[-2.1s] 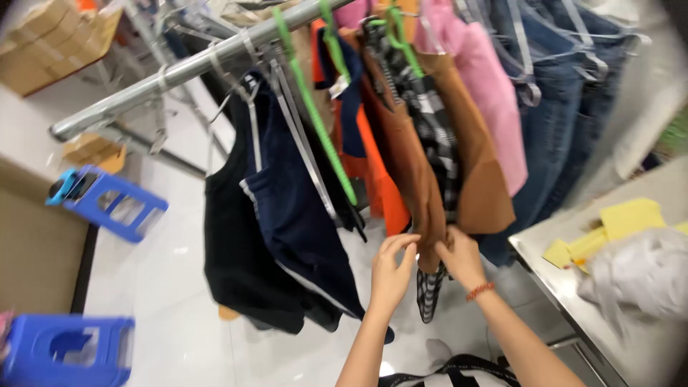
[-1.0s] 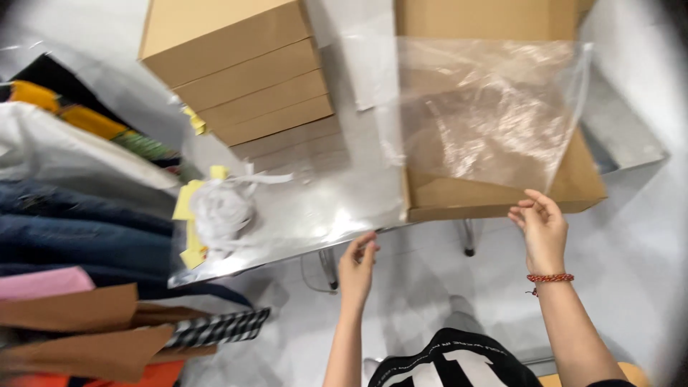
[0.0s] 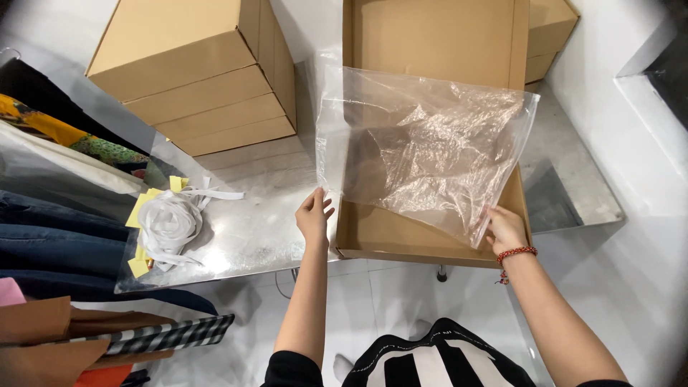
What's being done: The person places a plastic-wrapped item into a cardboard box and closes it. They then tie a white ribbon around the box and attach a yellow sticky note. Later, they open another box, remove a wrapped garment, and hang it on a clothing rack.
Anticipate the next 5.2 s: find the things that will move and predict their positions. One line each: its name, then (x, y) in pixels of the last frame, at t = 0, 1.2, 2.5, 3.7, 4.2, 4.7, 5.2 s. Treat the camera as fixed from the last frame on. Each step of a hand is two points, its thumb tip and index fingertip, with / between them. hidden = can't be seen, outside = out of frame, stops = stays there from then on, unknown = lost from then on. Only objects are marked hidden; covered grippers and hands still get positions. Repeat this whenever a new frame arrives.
clear plastic zip bag: (425, 151) (427, 162) (435, 196) (388, 238) (320, 323) (301, 362) (296, 360)
left hand: (322, 188)/(319, 190) (305, 199)/(308, 199) (329, 170)/(329, 179) (262, 263)/(274, 261) (208, 328)/(218, 324) (225, 328)/(231, 323) (284, 319)/(284, 316)
right hand: (487, 207)/(490, 204) (535, 201)/(532, 193) (529, 160)/(541, 151) (509, 203)/(513, 202) (444, 259)/(447, 257) (363, 289)/(367, 281) (329, 306)/(332, 297)

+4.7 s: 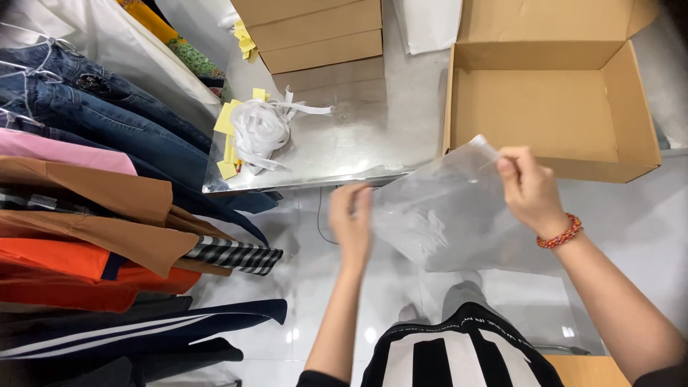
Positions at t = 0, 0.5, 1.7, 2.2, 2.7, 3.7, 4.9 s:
clear plastic zip bag: (457, 213) (471, 195) (438, 234) (422, 204) (470, 144) (480, 126) (482, 139)
left hand: (365, 191)/(368, 189) (456, 162)/(456, 159) (384, 168)/(391, 171) (324, 157)/(332, 162) (369, 98)/(375, 107) (407, 114)/(415, 122) (396, 131)/(399, 141)
right hand: (504, 163)/(502, 160) (479, 169)/(479, 163) (411, 173)/(412, 181) (529, 168)/(527, 173) (590, 87)/(588, 98) (542, 82)/(537, 89) (592, 128)/(587, 126)

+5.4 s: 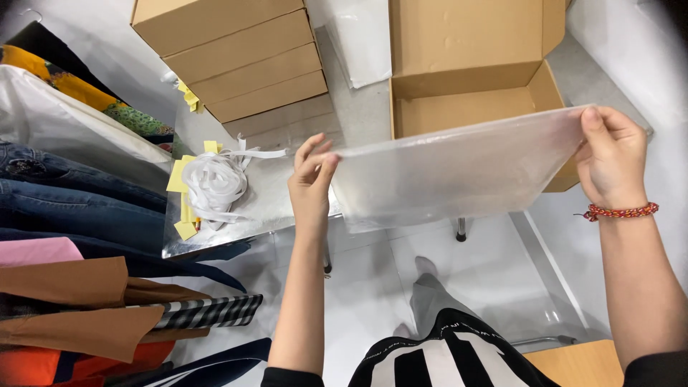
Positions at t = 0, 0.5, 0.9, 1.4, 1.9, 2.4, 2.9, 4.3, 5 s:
clear plastic zip bag: (457, 170) (457, 171) (437, 148) (430, 129) (372, 134) (311, 171) (309, 163) (308, 169) (305, 174)
left hand: (334, 157)/(341, 162) (366, 155)/(355, 125) (355, 134)/(345, 113) (356, 124)/(346, 101) (304, 167)/(284, 156) (276, 209)/(262, 198) (286, 181)/(274, 168) (297, 178)/(284, 167) (292, 178)/(279, 170)
right hand: (586, 112)/(578, 116) (537, 137)/(542, 109) (501, 115)/(512, 92) (480, 92)/(483, 70) (398, 89)/(397, 50) (334, 142)/(332, 124) (281, 173)/(274, 160) (294, 173)/(290, 157) (301, 161)/(299, 148)

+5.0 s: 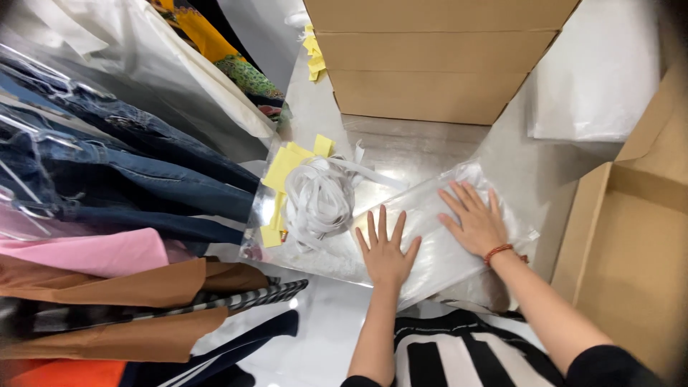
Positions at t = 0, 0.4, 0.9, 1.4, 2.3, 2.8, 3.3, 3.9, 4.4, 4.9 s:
clear plastic zip bag: (435, 234) (434, 233) (433, 230) (442, 233) (446, 238) (476, 219) (538, 158) (591, 53) (586, 87) (586, 87)
left hand: (420, 238)/(403, 213) (405, 244)/(382, 220) (393, 239)/(368, 221) (446, 259)/(439, 234) (382, 249)/(349, 233) (448, 206)/(450, 204) (639, 48)/outside (598, 108)/(594, 110) (517, 170)/(505, 161) (520, 215)/(518, 203)
right hand: (437, 215)/(437, 193) (455, 197)/(457, 178) (494, 181)/(503, 162) (444, 233)/(444, 211) (519, 231)/(536, 209) (519, 228)/(532, 218) (540, 225)/(541, 204) (570, 120)/(571, 111) (576, 142)/(606, 157) (554, 161)/(563, 160)

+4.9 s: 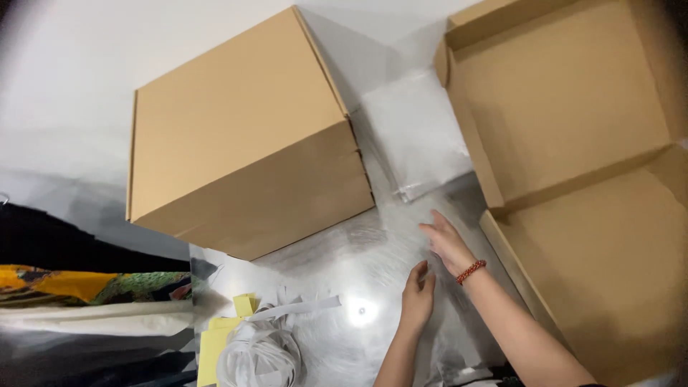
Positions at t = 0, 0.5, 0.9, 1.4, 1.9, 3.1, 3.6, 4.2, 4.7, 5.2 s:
brown cardboard mailer box: (586, 188) (584, 197) (563, 195) (554, 170) (558, 160) (555, 170) (577, 177) (618, 220) (615, 235) (600, 260)
left hand: (430, 275)/(426, 261) (581, 326)/(527, 274) (540, 309)/(514, 280) (506, 257)/(490, 241) (503, 228)/(486, 214) (558, 134)/(504, 132) (556, 201)/(524, 180) (493, 247)/(517, 231) (595, 352)/(575, 322) (587, 386)/(537, 351)
right hand: (420, 224)/(432, 211) (660, 224)/(651, 207) outside outside/(686, 94) outside outside outside outside outside outside

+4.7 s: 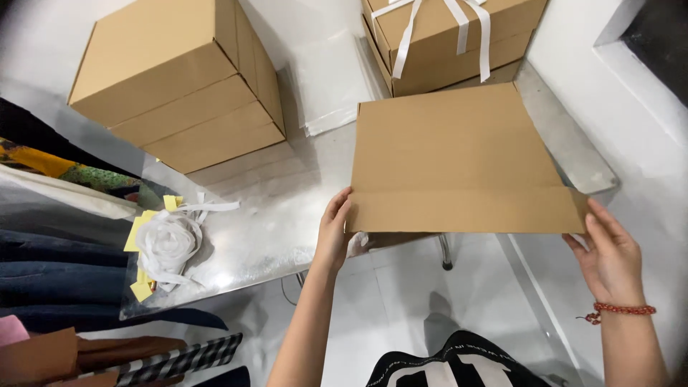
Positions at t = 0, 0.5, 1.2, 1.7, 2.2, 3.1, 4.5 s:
brown cardboard mailer box: (451, 161) (446, 190) (448, 175) (460, 116) (455, 66) (451, 71) (110, 31)
left hand: (349, 202)/(352, 190) (357, 238)/(347, 226) (323, 213)/(342, 205) (302, 146)/(323, 136) (305, 93)/(308, 76) (328, 94)/(312, 78) (54, 130)/(2, 129)
right hand: (588, 219)/(588, 201) (562, 260)/(550, 248) (614, 180)/(562, 177) (648, 83)/(601, 51) outside (573, 55)/(586, 20) (228, 62)/(233, 4)

